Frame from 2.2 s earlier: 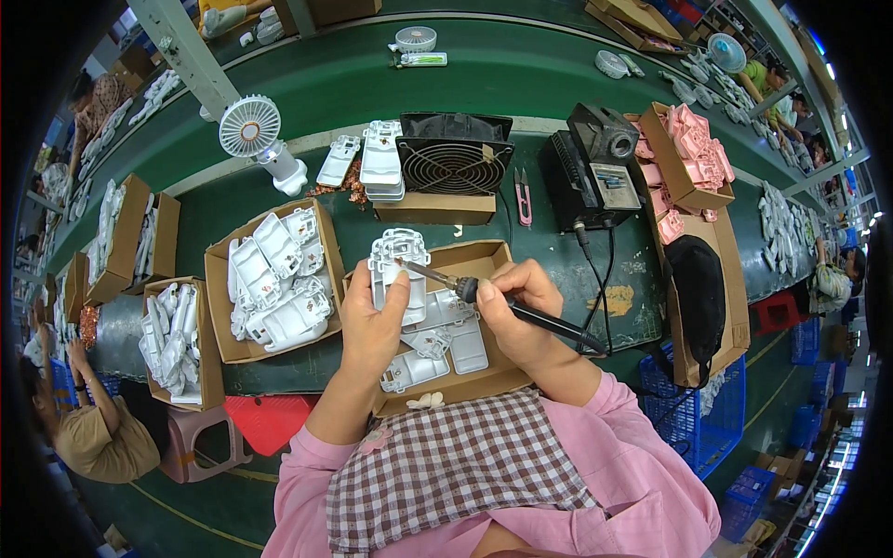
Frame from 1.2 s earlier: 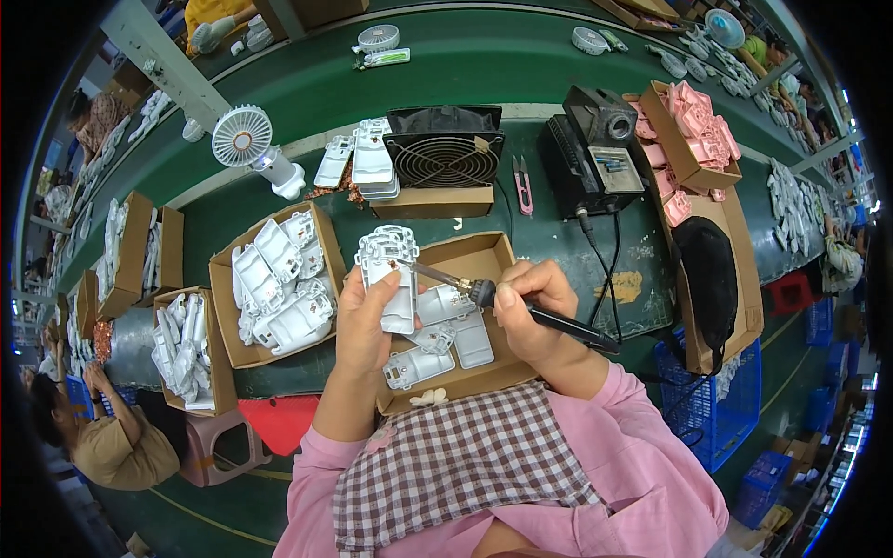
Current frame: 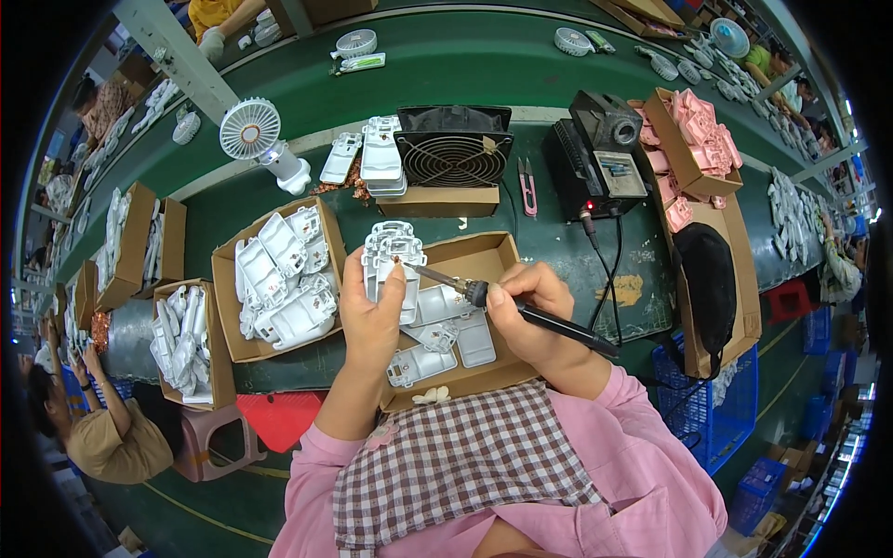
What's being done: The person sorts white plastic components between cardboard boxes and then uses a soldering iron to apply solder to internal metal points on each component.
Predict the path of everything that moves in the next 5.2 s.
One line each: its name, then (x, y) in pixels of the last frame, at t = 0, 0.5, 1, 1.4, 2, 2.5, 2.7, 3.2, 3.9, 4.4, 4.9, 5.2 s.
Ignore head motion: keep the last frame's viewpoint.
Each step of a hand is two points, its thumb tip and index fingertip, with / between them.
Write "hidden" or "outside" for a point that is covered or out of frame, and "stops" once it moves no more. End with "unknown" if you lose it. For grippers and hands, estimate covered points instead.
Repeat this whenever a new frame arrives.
stack of white plastic shells: (393, 271) (396, 271) (396, 272) (414, 271) (390, 262) (386, 262) (386, 263) (387, 263) (392, 263) (396, 263) (397, 274) (398, 274)
left hand: (398, 269)/(383, 248) (400, 268)/(384, 246) (400, 269)/(386, 247) (407, 268)/(411, 248) (401, 270)/(398, 249) (398, 269)/(396, 255) (400, 269)/(396, 256) (400, 270)/(398, 257) (404, 273)/(404, 260) (417, 274)/(409, 259) (397, 265)/(408, 266) (397, 265)/(408, 266)

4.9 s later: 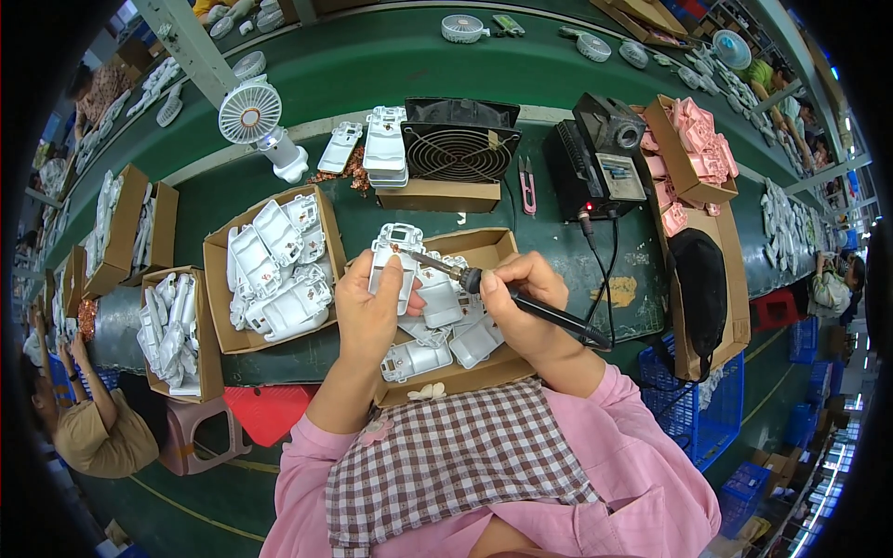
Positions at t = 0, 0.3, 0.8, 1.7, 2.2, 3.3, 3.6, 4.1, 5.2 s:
black soldering iron: (505, 294) (504, 294) (508, 294) (506, 296) (501, 294) (514, 286) (511, 289) (514, 292) (522, 287)
stack of white plastic shells: hidden hidden hidden hidden hidden (244, 261) (255, 275) (297, 295) (271, 219)
left hand: (396, 257)/(407, 259) (396, 257)/(407, 259) (396, 257)/(408, 255) (399, 257)/(410, 251) (397, 258)/(410, 249) (235, 257)/(236, 239) (247, 286)/(241, 263) (290, 319)/(282, 292) (278, 240)/(257, 215)
right hand: (482, 281)/(495, 281) (482, 281)/(495, 281) (483, 281)/(496, 282) (482, 281)/(496, 282) (476, 280)/(489, 281) (492, 269)/(504, 272) (488, 271)/(501, 274) (490, 272)/(500, 276) (500, 269)/(510, 273)

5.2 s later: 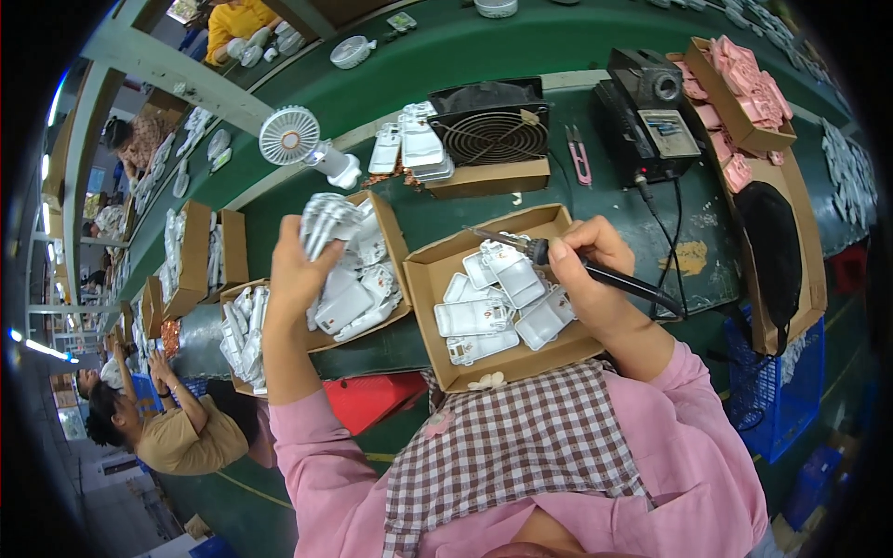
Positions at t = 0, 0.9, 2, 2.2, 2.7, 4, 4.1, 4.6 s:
stack of white plastic shells: (329, 227) (441, 234) stops
left hand: (339, 245)/(316, 226) (464, 243)/(451, 221) (469, 245)/(456, 226) (470, 246)/(456, 224) (471, 247)/(458, 228) (456, 236)/(455, 229) stops

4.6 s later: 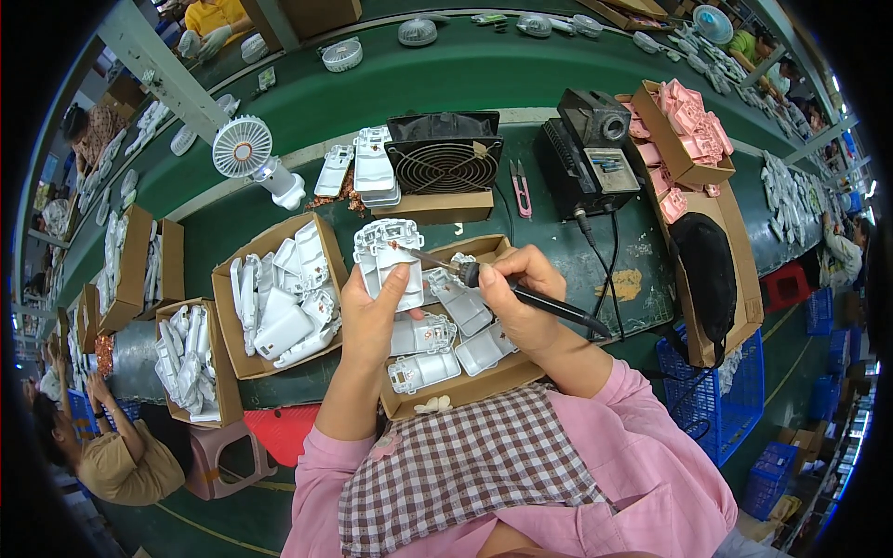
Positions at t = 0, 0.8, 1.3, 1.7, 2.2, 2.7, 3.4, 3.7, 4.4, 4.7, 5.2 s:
stack of white plastic shells: (389, 261) (396, 266) (397, 264) (401, 269) (399, 270) (399, 270) (404, 273) (403, 273) stops
right hand: (479, 276)/(490, 277) (480, 276)/(490, 275) (503, 279)/(514, 280) (486, 279)/(496, 280) (481, 278)/(492, 281) (482, 278)/(494, 282) (482, 277)/(490, 279) (489, 277)/(501, 280) (479, 277)/(491, 280) stops

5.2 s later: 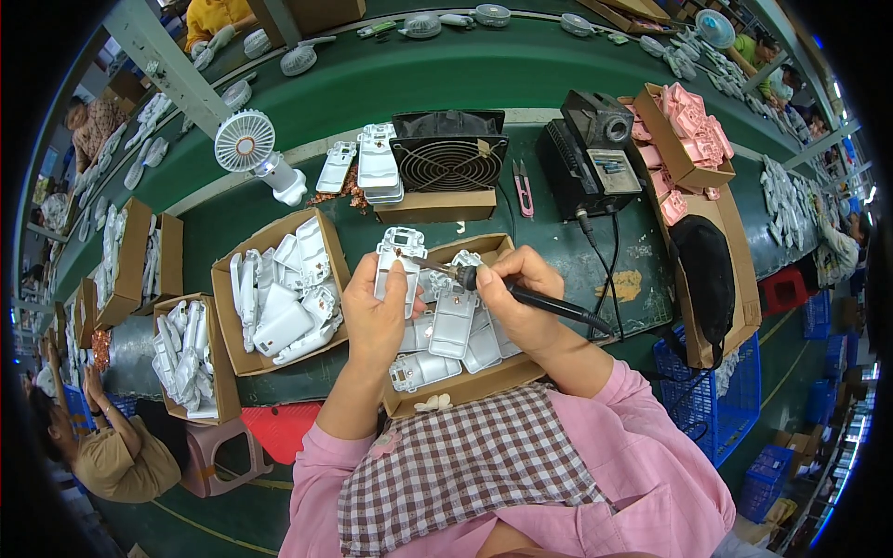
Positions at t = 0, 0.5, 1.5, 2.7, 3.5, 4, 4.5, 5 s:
black soldering iron: (504, 290) (508, 289) (524, 282) stops
stack of white plastic shells: (399, 271) (404, 274) (398, 308) stops
stack of white plastic shells: hidden hidden hidden (298, 256) (298, 271) (298, 270) (308, 342) (299, 340)
left hand: (400, 262)/(407, 265) (404, 265)/(412, 269) (282, 336)/(273, 312) (293, 266)/(311, 224) (283, 285)/(291, 264) (287, 283)/(291, 248) (309, 360)/(312, 319) (303, 353)/(302, 329)
right hand: (479, 276)/(494, 282) (484, 274)/(497, 279) (504, 265)/(517, 271) (499, 265)/(512, 270) (499, 266)/(511, 269) (497, 264)/(510, 269) stops

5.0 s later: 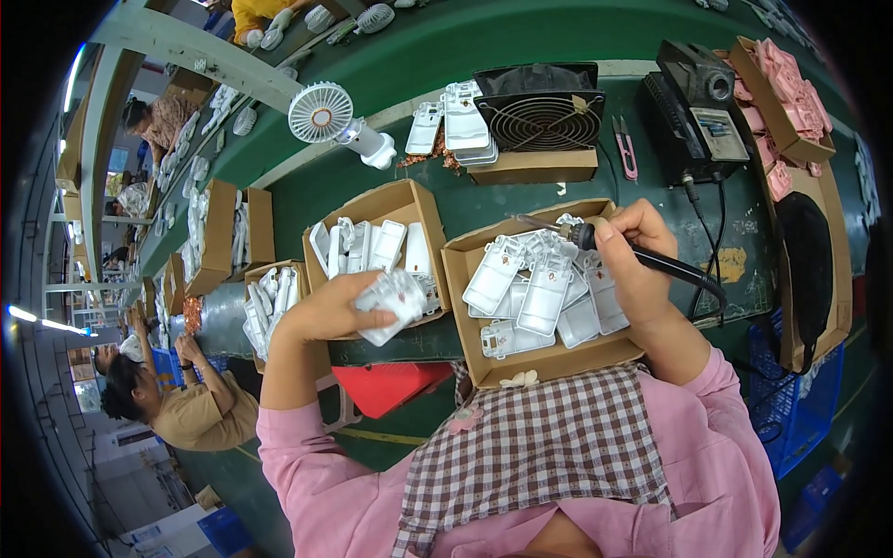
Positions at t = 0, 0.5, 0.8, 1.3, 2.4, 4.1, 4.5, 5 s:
black soldering iron: (619, 252) (622, 249) (622, 248) (627, 247) (632, 277) (611, 276) stops
stack of white plastic shells: (391, 304) (370, 275) (406, 300) (406, 306) (474, 235) stops
left hand: (394, 318)/(394, 293) (379, 285)/(376, 266) (398, 322)/(396, 286) (401, 324)/(406, 280) (503, 248)/(464, 210) (508, 244)/(475, 211) unknown
right hand: (597, 229)/(610, 235) (602, 226)/(615, 233) (605, 226)/(615, 233) (609, 223)/(621, 233) (618, 261)/(631, 262) (585, 258)/(599, 258) stops

